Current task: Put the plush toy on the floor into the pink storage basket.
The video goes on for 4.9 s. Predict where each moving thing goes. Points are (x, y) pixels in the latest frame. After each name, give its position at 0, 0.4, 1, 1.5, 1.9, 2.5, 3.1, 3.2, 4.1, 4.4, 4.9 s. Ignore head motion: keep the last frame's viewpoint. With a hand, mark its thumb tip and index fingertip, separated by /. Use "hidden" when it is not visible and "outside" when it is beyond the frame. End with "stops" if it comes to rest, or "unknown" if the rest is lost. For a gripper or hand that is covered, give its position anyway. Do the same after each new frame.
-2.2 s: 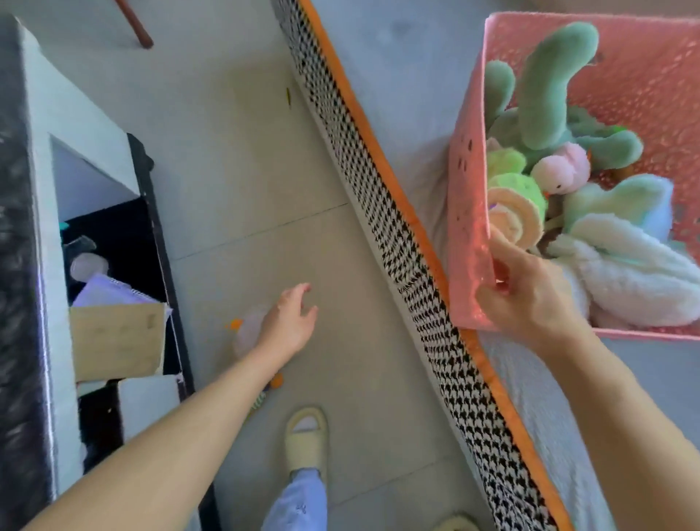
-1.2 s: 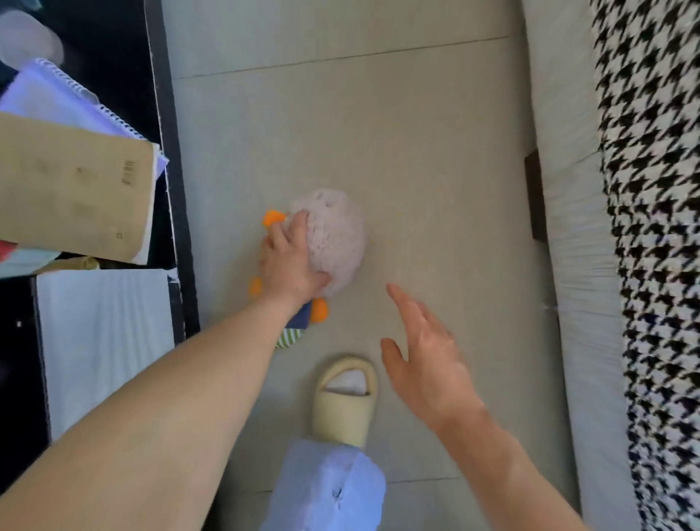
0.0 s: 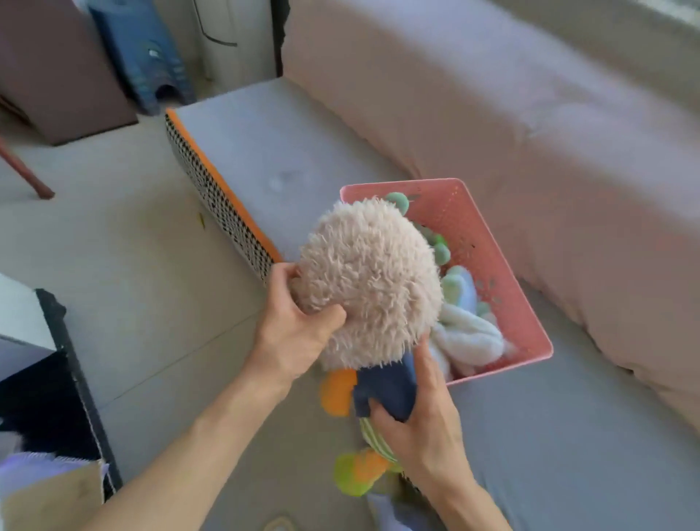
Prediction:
fluffy-headed plush doll with orange limbs: (372, 317) (473, 246) (439, 232) (439, 233) (478, 226) (512, 229) stops
pink perforated storage basket: (465, 285) (442, 280) (442, 275) (440, 277) (446, 280) (485, 284) (491, 294) (493, 295) (554, 289) (646, 308) outside
left hand: (343, 305)/(319, 275) (393, 276)/(381, 267) (385, 302)/(375, 254) (383, 305)/(366, 257) (390, 310)/(370, 259) (520, 349)/(492, 341) (461, 225)/(457, 215) (438, 218)/(425, 201) (481, 187)/(474, 196) (572, 161)/(560, 167) outside
right hand: (372, 411)/(411, 320) (474, 276)/(489, 230) (428, 265)/(427, 232) (430, 268)/(426, 236) (505, 272)/(491, 259) (580, 310)/(563, 298) (600, 327)/(611, 309) (612, 337)/(631, 334) outside/(696, 374) outside unknown

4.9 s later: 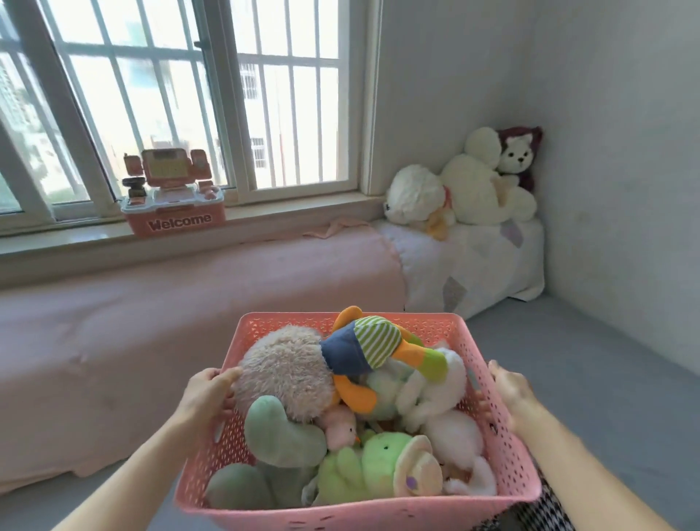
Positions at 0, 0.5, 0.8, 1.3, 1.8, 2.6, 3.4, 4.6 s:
pink perforated storage basket: (355, 418) (639, 451) outside outside hidden hidden hidden hidden
left hand: (239, 370)/(238, 379) (440, 356)/(434, 364) (563, 350)/(558, 357) outside outside unknown
right hand: (489, 361)/(474, 379) outside outside outside unknown

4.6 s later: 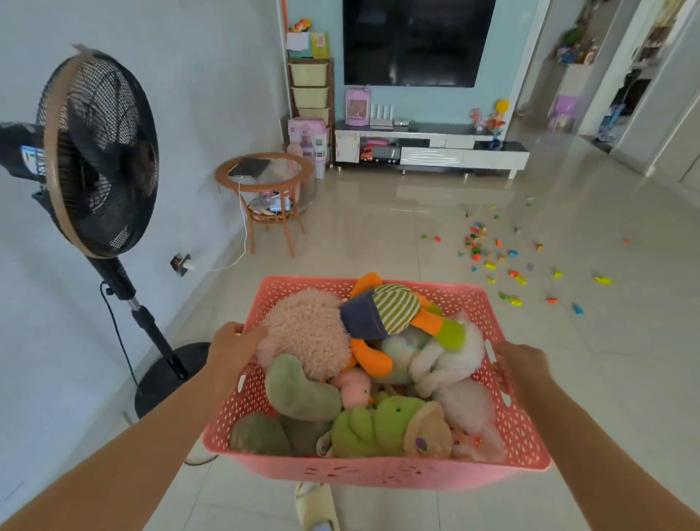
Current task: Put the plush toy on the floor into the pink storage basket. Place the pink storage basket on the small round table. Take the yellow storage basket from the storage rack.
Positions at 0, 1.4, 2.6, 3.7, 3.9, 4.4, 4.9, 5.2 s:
pink perforated storage basket: (375, 381) (327, 147) (285, 106) (286, 92) (286, 92) hidden hidden hidden
left hand: (266, 325)/(253, 330) (286, 149)/(281, 154) (251, 144)/(247, 150) (259, 110)/(251, 110) (275, 99)/(272, 98) (331, 74)/(331, 72) (362, 60)/(362, 58) (354, 62)/(355, 60)
right hand: (492, 347)/(495, 360) (379, 159)/(378, 161) (300, 119)/(300, 120) (287, 104)/(285, 108) (304, 96)/(303, 97) (348, 73)/(347, 72) (375, 59)/(375, 57) (367, 61)/(367, 60)

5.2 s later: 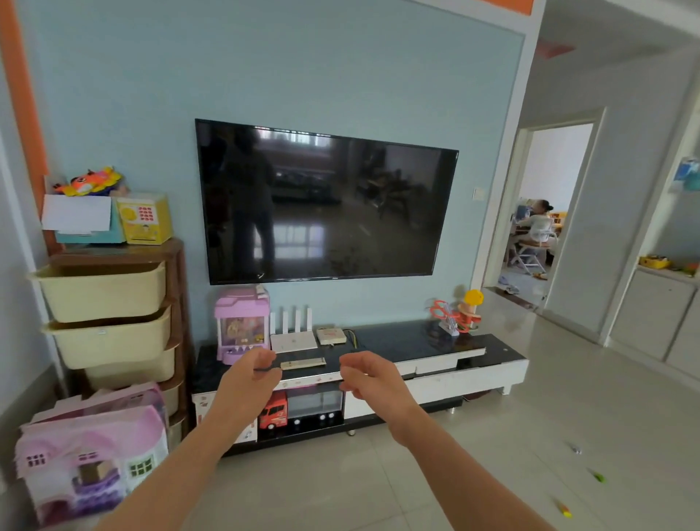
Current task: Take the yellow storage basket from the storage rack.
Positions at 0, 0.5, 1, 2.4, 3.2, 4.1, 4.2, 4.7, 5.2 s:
yellow plastic storage bin: (104, 291) (104, 291) (104, 291) (104, 294) (85, 307) (199, 318) (224, 320) (371, 358) (529, 450)
left hand: (276, 365)/(278, 354) (171, 320)/(174, 313) (124, 288)/(120, 285) (113, 283)/(109, 294) (76, 307)/(59, 319) (148, 309)/(155, 299) (178, 307)/(185, 299) (332, 326)/(341, 327) (478, 381)/(488, 369)
right hand: (342, 368)/(336, 358) (228, 321)/(227, 317) (189, 288)/(187, 287) (153, 265)/(160, 264) (142, 275)/(152, 258) (257, 315)/(256, 315) (281, 323)/(280, 323) (438, 403)/(431, 399) outside

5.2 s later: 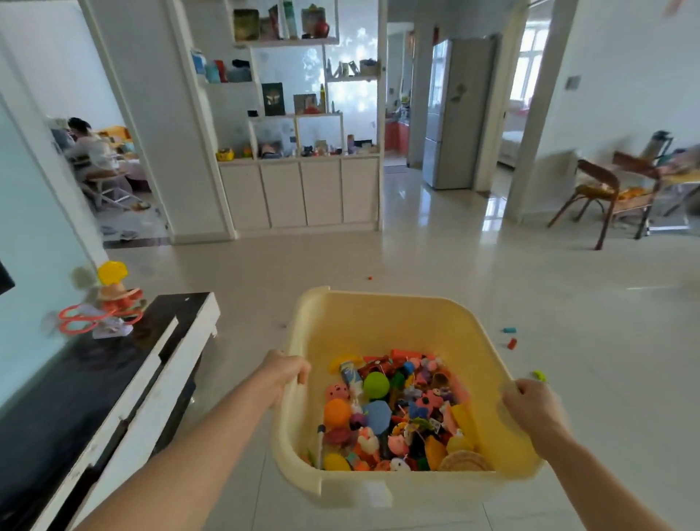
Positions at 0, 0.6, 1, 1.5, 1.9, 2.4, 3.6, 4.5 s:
yellow plastic storage bin: (399, 394) (573, 350) outside outside outside outside outside outside
left hand: (301, 383)/(283, 354) (494, 309)/(488, 303) (633, 310)/(633, 305) outside outside outside outside outside
right hand: (508, 393)/(506, 406) outside/(694, 404) outside outside outside outside outside outside

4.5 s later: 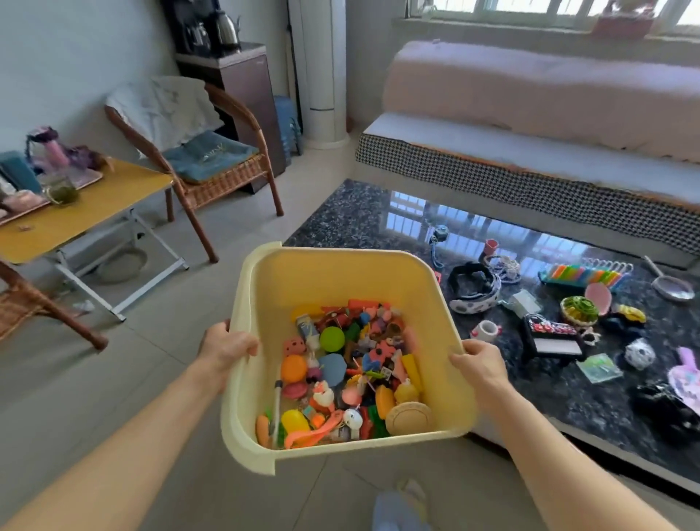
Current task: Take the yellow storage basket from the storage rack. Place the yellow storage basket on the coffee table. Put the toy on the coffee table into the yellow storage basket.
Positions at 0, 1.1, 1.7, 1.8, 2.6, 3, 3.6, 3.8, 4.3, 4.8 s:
yellow plastic storage bin: (348, 353) (338, 204) (344, 220) stops
pink bunny toy calculator: (386, 294) (386, 294) (386, 294) (386, 294) (405, 211) (358, 233) (364, 237) stops
purple oval keychain toy: (407, 260) (407, 260) (407, 260) (407, 260) (407, 260) (407, 260) (407, 260) (404, 259) (409, 207) (374, 261)
left hand: (255, 351)/(256, 334) (322, 214)/(310, 226) (331, 245)/(314, 249) (330, 251)/(312, 255) stops
right hand: (451, 353)/(447, 346) (428, 244)/(435, 239) (422, 269)/(421, 263) (412, 272)/(409, 266) (400, 221)/(405, 217) (361, 237)/(366, 227) (410, 249)/(414, 243) (404, 265)/(412, 247) (412, 206)/(410, 199) (373, 244)/(368, 249)

